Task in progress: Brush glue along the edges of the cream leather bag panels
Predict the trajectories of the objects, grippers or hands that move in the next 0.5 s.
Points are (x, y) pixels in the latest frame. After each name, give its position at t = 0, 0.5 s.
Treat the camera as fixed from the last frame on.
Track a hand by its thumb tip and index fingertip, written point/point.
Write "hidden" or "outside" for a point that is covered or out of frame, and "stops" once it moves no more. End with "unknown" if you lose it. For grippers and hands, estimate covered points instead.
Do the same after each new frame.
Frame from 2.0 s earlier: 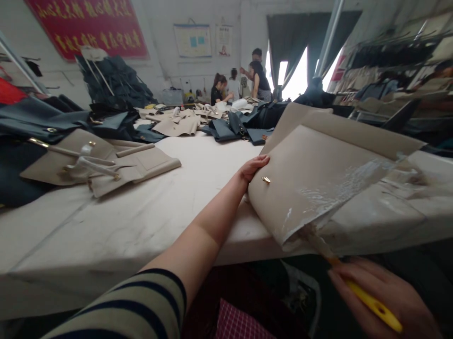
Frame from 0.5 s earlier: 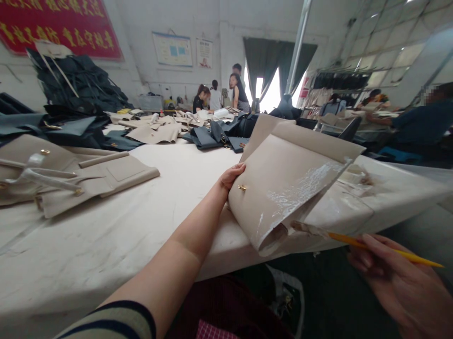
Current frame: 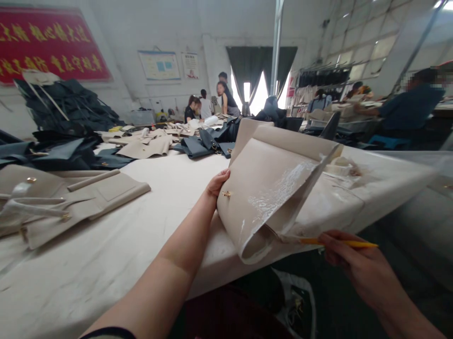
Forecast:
yellow-handled glue brush: (322, 242) (323, 226)
right hand: (326, 234)/(323, 240) (324, 216)/(324, 222)

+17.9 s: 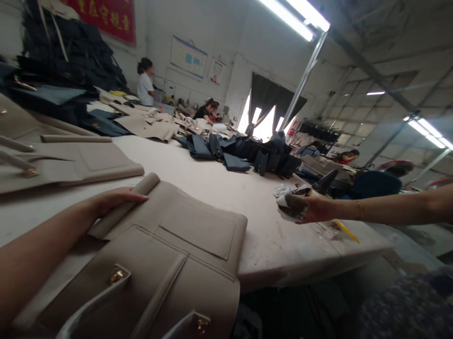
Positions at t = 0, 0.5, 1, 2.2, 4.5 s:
cream leather bag panel: (170, 259) (174, 261) (179, 262) (179, 251) (176, 246)
left hand: (155, 198)/(152, 199) (153, 199)/(152, 199) (148, 204)/(151, 201) (155, 201)/(155, 198) (156, 209)/(159, 203)

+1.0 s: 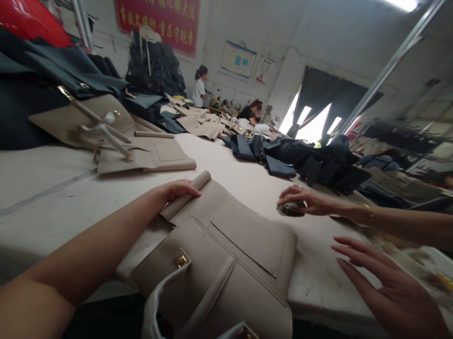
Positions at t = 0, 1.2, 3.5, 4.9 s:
cream leather bag panel: (223, 259) (222, 248) (223, 243) (229, 248)
left hand: (202, 197)/(202, 194) (207, 195)/(204, 192) (207, 203)/(208, 197) (207, 205)/(209, 200)
right hand: (345, 262)/(332, 248) (278, 182)/(273, 180) (264, 197)/(250, 191) unknown

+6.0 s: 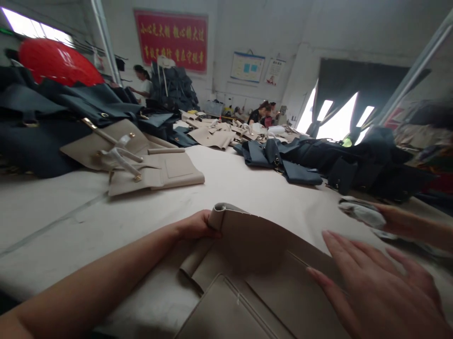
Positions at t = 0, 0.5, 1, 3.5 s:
cream leather bag panel: (255, 282) (255, 283) (264, 290) (266, 308)
crumpled grey-white rag: (362, 213) (362, 213) (362, 213) (262, 209)
right hand: (330, 270)/(328, 241) (320, 292)/(316, 250) unknown

